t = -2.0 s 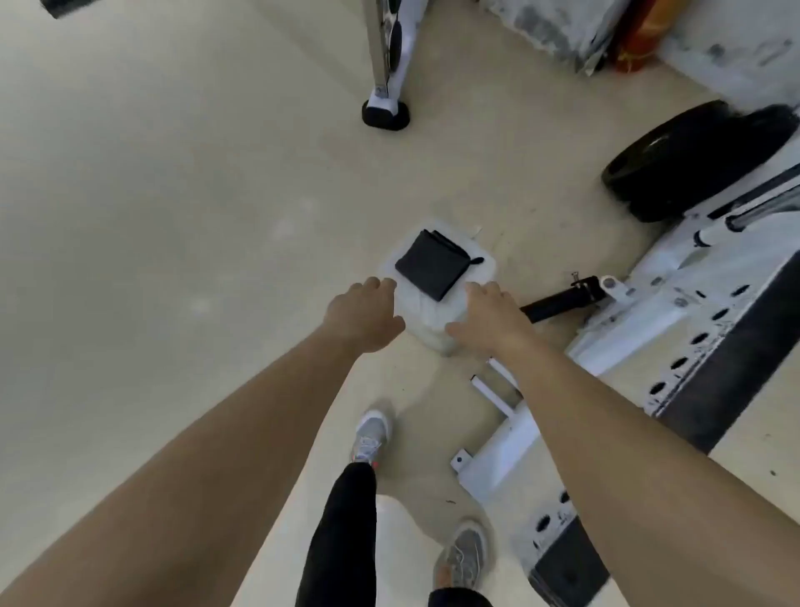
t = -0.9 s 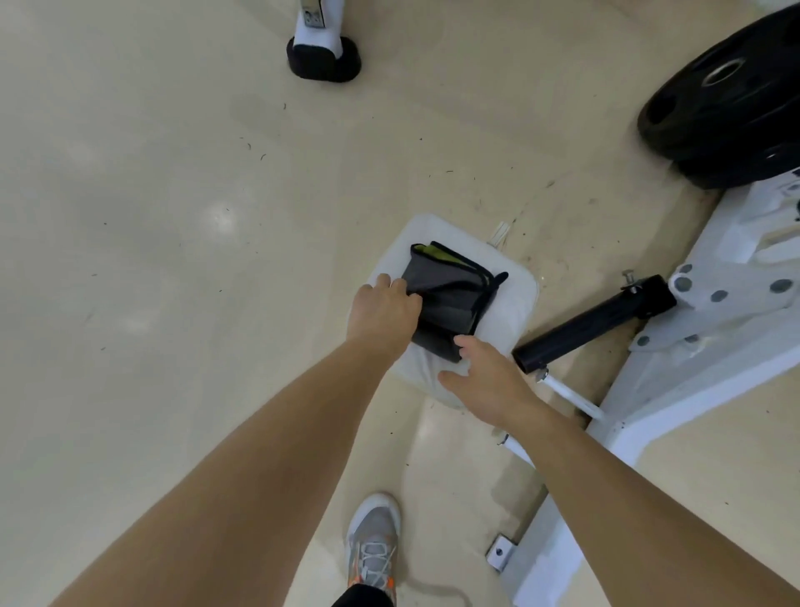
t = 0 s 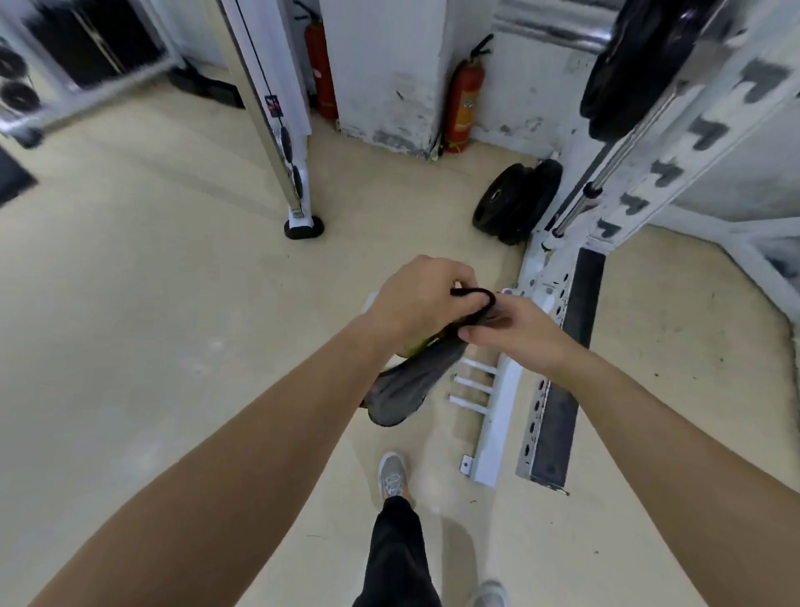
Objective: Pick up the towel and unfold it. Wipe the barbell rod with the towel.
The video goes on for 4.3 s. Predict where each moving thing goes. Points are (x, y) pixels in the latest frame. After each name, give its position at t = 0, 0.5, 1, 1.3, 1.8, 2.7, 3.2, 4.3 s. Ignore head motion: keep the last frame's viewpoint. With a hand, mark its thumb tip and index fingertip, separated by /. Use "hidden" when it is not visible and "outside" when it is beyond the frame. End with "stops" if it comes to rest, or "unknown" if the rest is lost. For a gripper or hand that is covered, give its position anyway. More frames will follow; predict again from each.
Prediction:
green and gray towel: (419, 365) outside outside outside outside outside outside outside
left hand: (485, 295)/(467, 305) outside outside outside outside outside outside outside
right hand: (462, 332)/(462, 323) outside outside unknown

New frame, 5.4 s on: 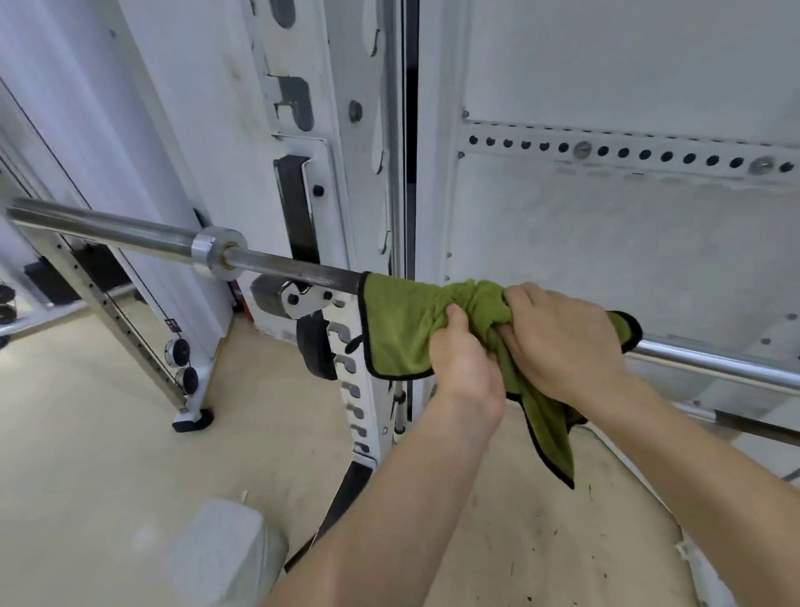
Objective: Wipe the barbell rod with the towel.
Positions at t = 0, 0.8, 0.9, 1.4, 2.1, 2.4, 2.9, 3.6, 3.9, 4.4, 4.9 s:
green and gray towel: (481, 332) (281, 264) (289, 271) (298, 269) (284, 267) (270, 274) (183, 224) (271, 272) (249, 277) (414, 280) (473, 308)
left hand: (458, 305)/(484, 302) (249, 285)/(253, 287) (262, 283)/(277, 276) (297, 288)/(312, 273) (288, 292)/(306, 276) (253, 305)/(261, 298) (139, 116)/(135, 102) (278, 247)/(298, 231) (263, 247)/(271, 224) (373, 236)/(386, 197) (465, 322)/(438, 292)
right hand: (503, 319)/(522, 320) (260, 205)/(246, 192) (258, 248)/(271, 242) (265, 256)/(274, 245) (261, 233)/(271, 239) (259, 241)/(268, 252) (187, 248)/(197, 213) (286, 272)/(288, 262) (260, 272)/(231, 266) (477, 236)/(502, 226) (474, 335)/(505, 300)

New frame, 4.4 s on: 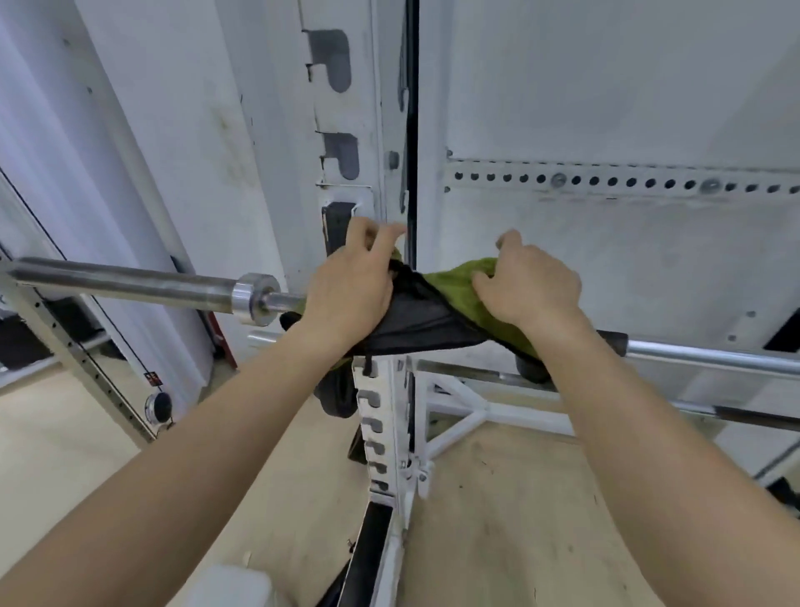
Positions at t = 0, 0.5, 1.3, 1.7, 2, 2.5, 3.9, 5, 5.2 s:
green and gray towel: (431, 310) (490, 330) (797, 375) (673, 355) (713, 365) outside outside outside outside
left hand: (388, 273)/(397, 235) (487, 344)/(451, 319) outside/(793, 351) (662, 357)/(645, 347) (765, 377)/(723, 350) outside outside outside outside
right hand: (486, 263)/(504, 251) (498, 355)/(516, 319) outside (692, 396)/(701, 336) outside/(795, 339) outside outside outside outside

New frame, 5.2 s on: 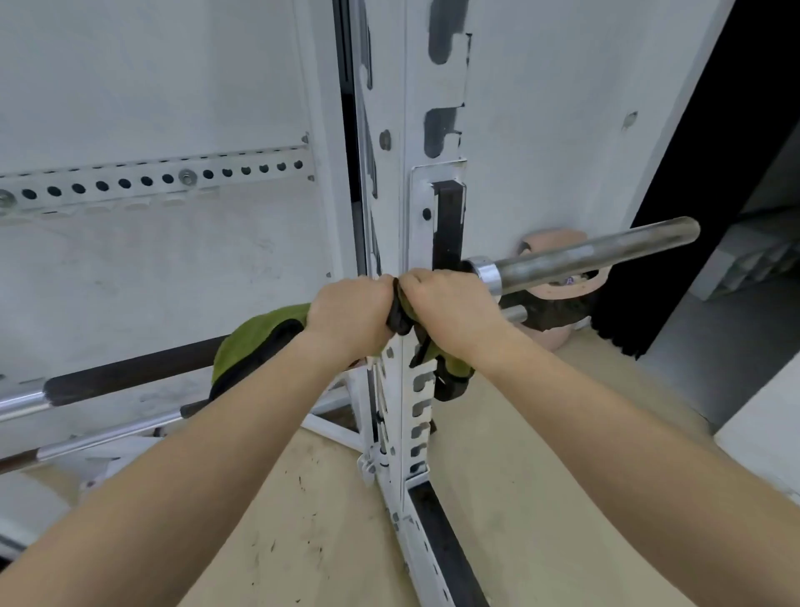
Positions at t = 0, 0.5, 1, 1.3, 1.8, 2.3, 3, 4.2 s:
green and gray towel: (369, 325) (523, 234) (491, 285) (523, 282) (557, 273) (618, 237) (575, 276) (611, 263)
left hand: (395, 309)/(381, 297) (498, 188)/(523, 168) (485, 283)/(489, 260) (540, 277)/(517, 262) (549, 295)/(548, 245) (545, 216)/(577, 198) (516, 284)/(521, 260) (557, 257)/(519, 218)
right hand: (426, 304)/(412, 289) (562, 190)/(566, 182) (495, 280)/(492, 256) (562, 276)/(550, 257) (591, 264)/(590, 236) (698, 131)/(696, 142) (539, 294)/(524, 245) (567, 284)/(559, 254)

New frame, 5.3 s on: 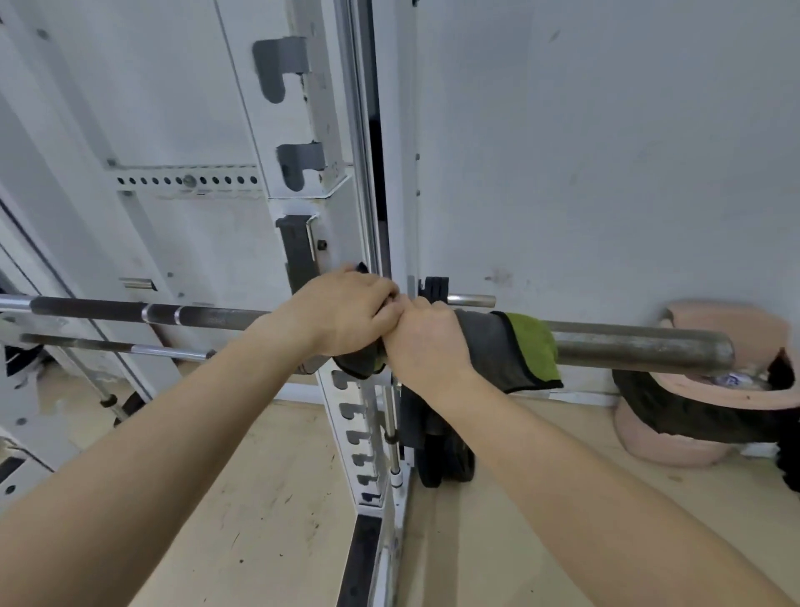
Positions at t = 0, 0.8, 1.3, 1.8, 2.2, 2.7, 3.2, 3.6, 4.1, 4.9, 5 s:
green and gray towel: (462, 347) (656, 388) (687, 399) (557, 353) (485, 368) (446, 348) (640, 368) (682, 401) (696, 392) (645, 411) (561, 436)
left hand: (404, 298)/(394, 302) (627, 368)/(623, 334) (616, 354)/(619, 334) (460, 369)/(455, 335) (409, 341)/(394, 319) (405, 363)/(401, 336) (601, 353)/(582, 326) (684, 366)/(669, 326) (693, 377)/(673, 326) (594, 391)/(622, 371) (515, 449)/(550, 419)
right hand: (400, 337)/(405, 321) (648, 369)/(657, 333) (669, 389)/(666, 354) (559, 333)/(546, 322) (435, 375)/(448, 346) (440, 345)/(450, 325) (622, 368)/(633, 341) (693, 416)/(719, 352) (720, 399)/(719, 343) (692, 427)/(712, 346) (588, 465)/(581, 402)

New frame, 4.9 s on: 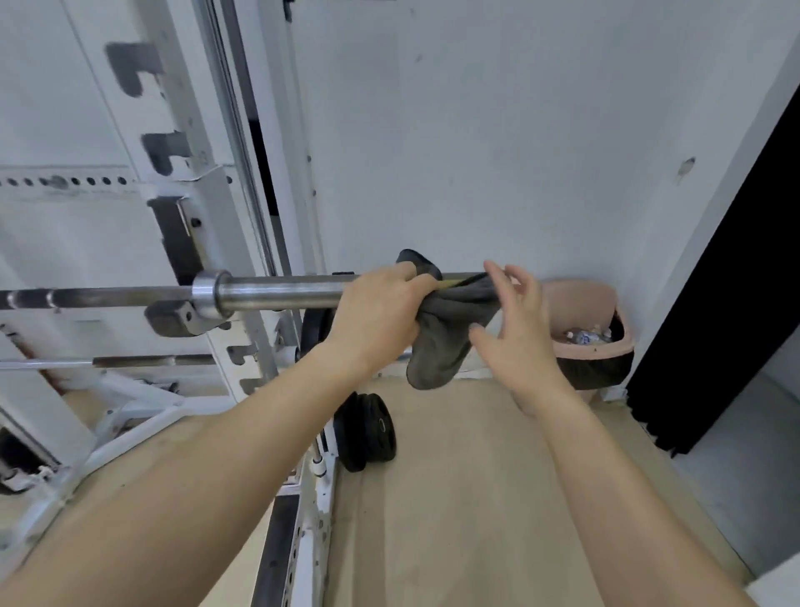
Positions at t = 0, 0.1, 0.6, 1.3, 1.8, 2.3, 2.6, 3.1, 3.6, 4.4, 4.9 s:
green and gray towel: (444, 319) (382, 337) outside outside outside outside outside outside outside outside outside
left hand: (410, 309)/(426, 293) (347, 345)/(367, 321) outside outside outside outside outside outside outside outside outside
right hand: (473, 327)/(480, 271) (405, 358)/(401, 318) outside outside outside outside outside outside outside outside outside

